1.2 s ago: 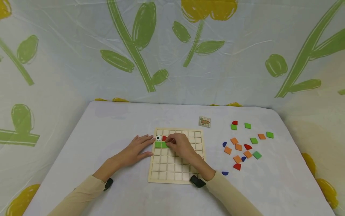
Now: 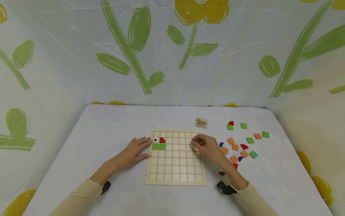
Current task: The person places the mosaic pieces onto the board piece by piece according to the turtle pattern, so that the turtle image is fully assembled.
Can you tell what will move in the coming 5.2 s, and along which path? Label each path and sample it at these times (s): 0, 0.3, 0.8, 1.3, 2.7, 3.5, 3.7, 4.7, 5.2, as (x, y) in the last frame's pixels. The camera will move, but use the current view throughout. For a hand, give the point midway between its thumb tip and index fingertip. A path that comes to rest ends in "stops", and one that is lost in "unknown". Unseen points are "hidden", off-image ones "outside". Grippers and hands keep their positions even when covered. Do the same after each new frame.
teal green square tile: (253, 155) (253, 155) (253, 155) hidden (252, 152) (224, 146) (216, 146) (184, 146) (172, 147)
right hand: (192, 143) (204, 143) (222, 144) (240, 146) (255, 153) (227, 147) (219, 147) (186, 145) (173, 147)

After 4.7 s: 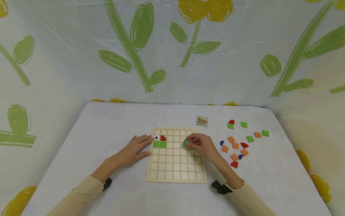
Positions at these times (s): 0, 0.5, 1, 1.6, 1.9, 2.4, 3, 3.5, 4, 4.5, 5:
teal green square tile: (185, 143) (173, 145) (163, 149) stops
right hand: (187, 143) (174, 144) (165, 148) (163, 151) (163, 151) (170, 148) (190, 148) (208, 150) (225, 155) (236, 162) (237, 166)

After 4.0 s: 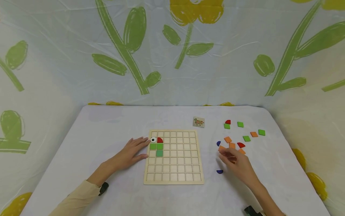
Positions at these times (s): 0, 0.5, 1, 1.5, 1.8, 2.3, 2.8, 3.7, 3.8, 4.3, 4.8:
red quarter-circle tile: (231, 165) (231, 165) (231, 164) (231, 165) (228, 161) (215, 154) (199, 151) (174, 153) (171, 153) (161, 158) (158, 160)
right hand: (221, 155) (232, 162) (234, 166) (232, 167) (228, 164) (218, 156) (201, 152) (174, 152) (172, 152) (161, 157) (158, 158)

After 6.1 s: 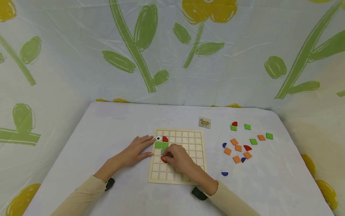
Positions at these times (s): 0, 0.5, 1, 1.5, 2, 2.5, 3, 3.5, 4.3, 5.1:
orange square tile: (227, 151) (227, 151) (227, 151) (227, 151) (228, 151) (228, 151) (228, 151) (227, 151) (214, 145) (190, 145)
right hand: (163, 159) (163, 159) (175, 152) (190, 147) (208, 145) (223, 149) (229, 152) (228, 152) (216, 146) (191, 145)

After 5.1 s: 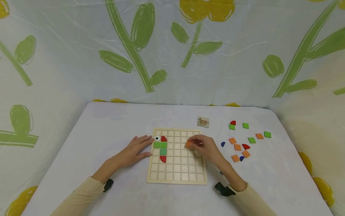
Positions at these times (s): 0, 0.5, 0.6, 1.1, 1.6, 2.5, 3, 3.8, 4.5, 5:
orange square tile: (189, 145) (176, 148) (174, 149) (170, 152) stops
right hand: (190, 145) (176, 148) (174, 149) (170, 152) (170, 152) (181, 148) (197, 146) (225, 151) (234, 158) (237, 161)

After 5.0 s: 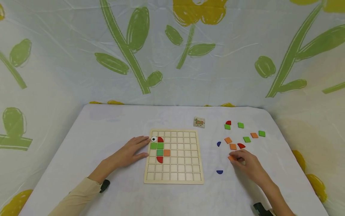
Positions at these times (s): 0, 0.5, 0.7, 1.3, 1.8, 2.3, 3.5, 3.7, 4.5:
orange square tile: (231, 158) (231, 158) (230, 157) (219, 152) (205, 147) (191, 147) (167, 157) (166, 158) (166, 160)
right hand: (232, 160) (231, 159) (231, 158) (221, 152) (207, 148) (192, 147) (168, 157) (167, 158) (167, 160)

